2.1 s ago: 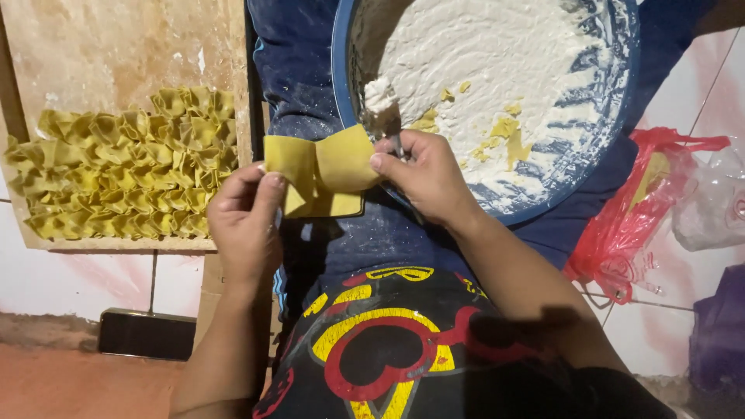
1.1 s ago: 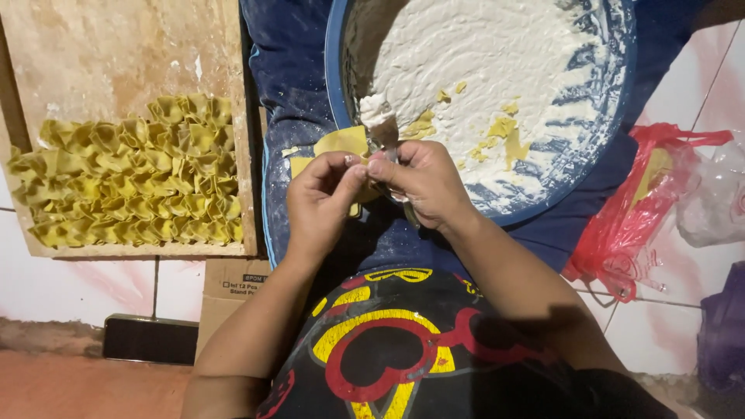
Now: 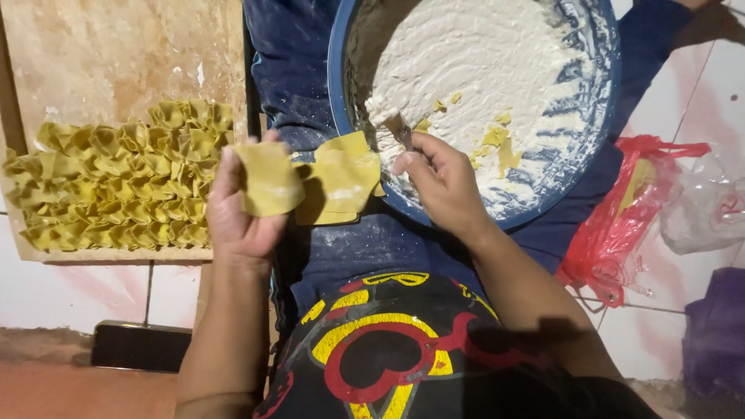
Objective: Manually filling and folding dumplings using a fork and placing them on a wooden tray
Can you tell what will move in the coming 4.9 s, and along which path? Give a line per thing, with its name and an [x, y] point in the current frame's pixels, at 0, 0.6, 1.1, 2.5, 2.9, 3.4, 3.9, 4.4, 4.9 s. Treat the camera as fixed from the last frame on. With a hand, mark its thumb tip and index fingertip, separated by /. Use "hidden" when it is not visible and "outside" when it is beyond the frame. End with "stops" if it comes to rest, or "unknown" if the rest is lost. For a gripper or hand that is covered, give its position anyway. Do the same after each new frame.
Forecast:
metal fork: [406, 140] [395, 179] [433, 144] [410, 162] [428, 195] [436, 191] [443, 180] [420, 199] [451, 166]
yellow dumpling wrapper: [268, 178] [358, 165] [309, 142] [375, 193] [373, 167] [384, 204] [389, 187] [390, 181] [403, 188]
left hand: [227, 154]/[248, 138] [313, 141]/[347, 128] [252, 134]/[279, 121] [333, 137]/[366, 165] [326, 128]/[371, 129] [376, 152]/[413, 178] [377, 181]/[394, 157] [389, 190]/[392, 170] [385, 188]/[386, 167]
right hand: [403, 160]/[392, 161] [402, 185]/[396, 164] [448, 154]/[446, 155] [422, 166]/[415, 160] [403, 196]/[403, 166] [403, 186]/[402, 165] [406, 185]/[410, 173] [396, 184]/[389, 185] [424, 177]/[421, 176]

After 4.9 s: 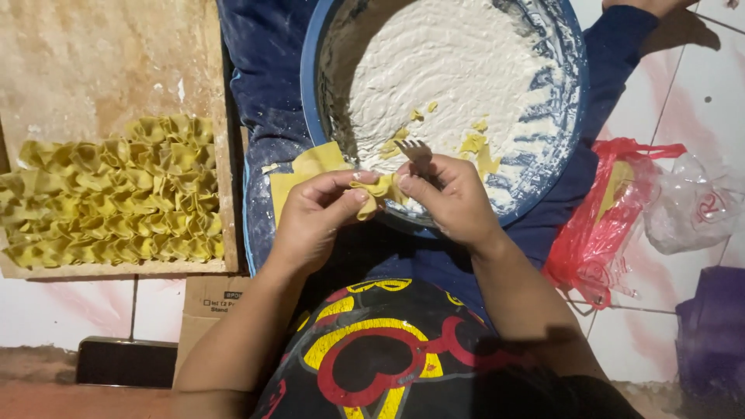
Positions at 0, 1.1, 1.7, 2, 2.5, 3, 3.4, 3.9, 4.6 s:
metal fork: [426, 170] [416, 137] [419, 144] [409, 144] [385, 137] [385, 137] [382, 156] [416, 178] [428, 201]
yellow dumpling wrapper: [377, 192] [143, 143] [117, 136] [131, 128] stops
yellow dumpling wrapper: hidden [319, 191] [319, 191] [319, 191] [320, 175] [275, 168] [345, 157] [328, 158] [375, 212]
left hand: [364, 194]/[365, 174] [148, 125]/[137, 125] [116, 138]/[113, 136] [272, 168]/[265, 167] [339, 186]/[335, 185] [254, 167]/[255, 150] [311, 153]/[325, 144] [285, 153]/[309, 143] [361, 170]/[382, 158]
right hand: [401, 182]/[398, 180] [413, 159]/[401, 139] [407, 160]/[403, 140] [423, 155]/[418, 153] [399, 146]/[397, 149] [402, 147]/[394, 146] [391, 168]/[385, 154] [391, 185]/[401, 148] [393, 197]/[388, 180]

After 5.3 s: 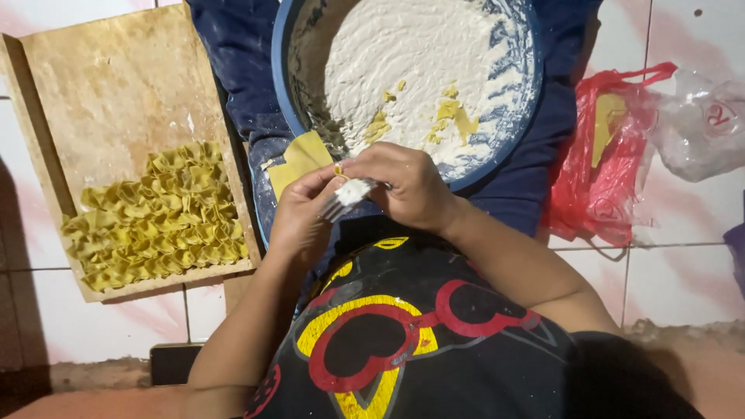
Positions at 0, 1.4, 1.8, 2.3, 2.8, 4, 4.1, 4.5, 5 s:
metal fork: [368, 187] [381, 153] [398, 139] [400, 136] [406, 145] [359, 149] [353, 150] [350, 146] [357, 149]
yellow dumpling wrapper: [339, 170] [319, 159] [99, 161] [122, 161] stops
yellow dumpling wrapper: hidden hidden hidden hidden hidden hidden hidden [318, 163] [239, 175]
yellow dumpling wrapper: [309, 151] [309, 151] [309, 151] [309, 151] [309, 151] [316, 154] [316, 156] [320, 149] [318, 168]
left hand: [342, 180]/[343, 164] [332, 174]/[325, 157] [105, 161]/[91, 171] [133, 165]/[126, 162] [334, 184]/[321, 169] [334, 169]/[333, 171] [336, 173]/[335, 174] [328, 170]/[328, 174] [193, 182]/[205, 163]
right hand: [359, 173]/[339, 173] [375, 163]/[372, 147] [388, 146]/[382, 142] [393, 145]/[385, 138] [423, 146]/[420, 151] [354, 177]/[360, 147] [345, 180]/[352, 151] [337, 180]/[348, 146] [360, 162]/[359, 148]

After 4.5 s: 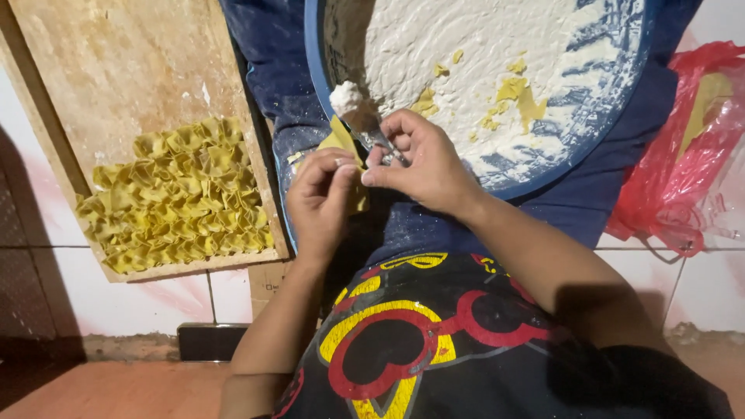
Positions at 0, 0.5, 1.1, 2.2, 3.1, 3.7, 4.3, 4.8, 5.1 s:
metal fork: [378, 137] [386, 138] [370, 158] [413, 122] [370, 175] [375, 178] [371, 162] [365, 176] [382, 133]
yellow dumpling wrapper: [342, 157] [260, 168] [335, 157] [282, 154] [323, 160] [313, 195] [313, 179] [315, 179] [327, 173]
yellow dumpling wrapper: [345, 137] [343, 157] hidden [320, 147] stops
left hand: [353, 165]/[354, 169] [212, 177]/[224, 156] [292, 151]/[320, 120] [234, 153]/[268, 131] [280, 138]/[332, 125] [318, 140]/[365, 136] [331, 175]/[353, 157] [343, 175]/[353, 157] [333, 174]/[345, 152]
right hand: [363, 176]/[375, 138] [388, 153]/[388, 137] [381, 162]/[374, 153] [435, 123]/[430, 123] [362, 164]/[358, 158] [352, 182]/[348, 170] [353, 162]/[349, 157] [341, 171]/[337, 161] [379, 154]/[374, 156]

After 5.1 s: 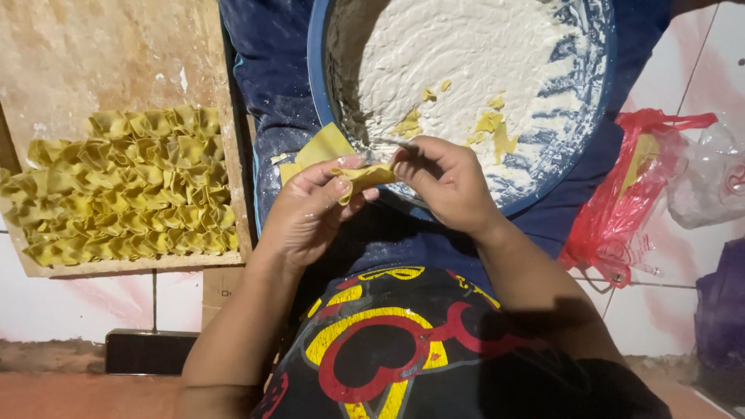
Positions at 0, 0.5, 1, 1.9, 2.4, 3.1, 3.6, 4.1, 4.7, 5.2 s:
metal fork: [402, 145] [398, 137] [383, 165] [429, 127] [434, 135] [411, 153] [419, 124] [407, 150] [410, 172] [400, 169]
yellow dumpling wrapper: [364, 178] [377, 166] [362, 177] [79, 127] [83, 132] stops
yellow dumpling wrapper: [326, 147] [326, 147] [326, 147] [326, 147] [337, 157] [332, 174] [311, 153] [328, 150] [288, 147] [285, 149]
left hand: [347, 179]/[356, 159] [369, 181]/[368, 154] [359, 181]/[356, 161] [87, 137]/[83, 137] [357, 188]/[350, 173] [312, 169]/[319, 175] [262, 149]/[280, 117] [277, 136]/[311, 123] [234, 142]/[268, 114] [232, 149]/[256, 129]
right hand: [396, 165]/[390, 166] [368, 183]/[384, 154] [377, 172]/[371, 163] [426, 143]/[424, 130] [451, 149]/[451, 148] [423, 157]/[420, 164] [427, 137]/[422, 126] [422, 156]/[413, 147] [418, 178]/[413, 181] [409, 171]/[405, 174]

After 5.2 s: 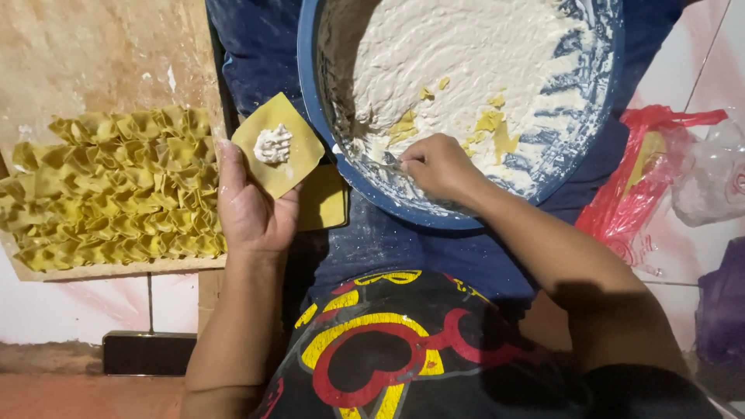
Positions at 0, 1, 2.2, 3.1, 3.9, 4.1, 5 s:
metal fork: [396, 165] [398, 177] [413, 171] [431, 141] [397, 146] [404, 131] [441, 149]
yellow dumpling wrapper: [278, 145] [340, 158] [356, 169] [379, 172] [279, 154] [80, 131] hidden
left hand: [223, 147]/[248, 125] [283, 132]/[330, 124] [340, 161]/[364, 143] [365, 180]/[363, 157] [276, 162]/[271, 148] [65, 127]/[66, 130] [243, 169]/[240, 176]
right hand: [405, 167]/[401, 170] [381, 180]/[375, 152] [377, 174]/[381, 159] [401, 156]/[397, 158] [380, 161]/[376, 144] [399, 150]/[391, 130] [457, 159]/[455, 159]

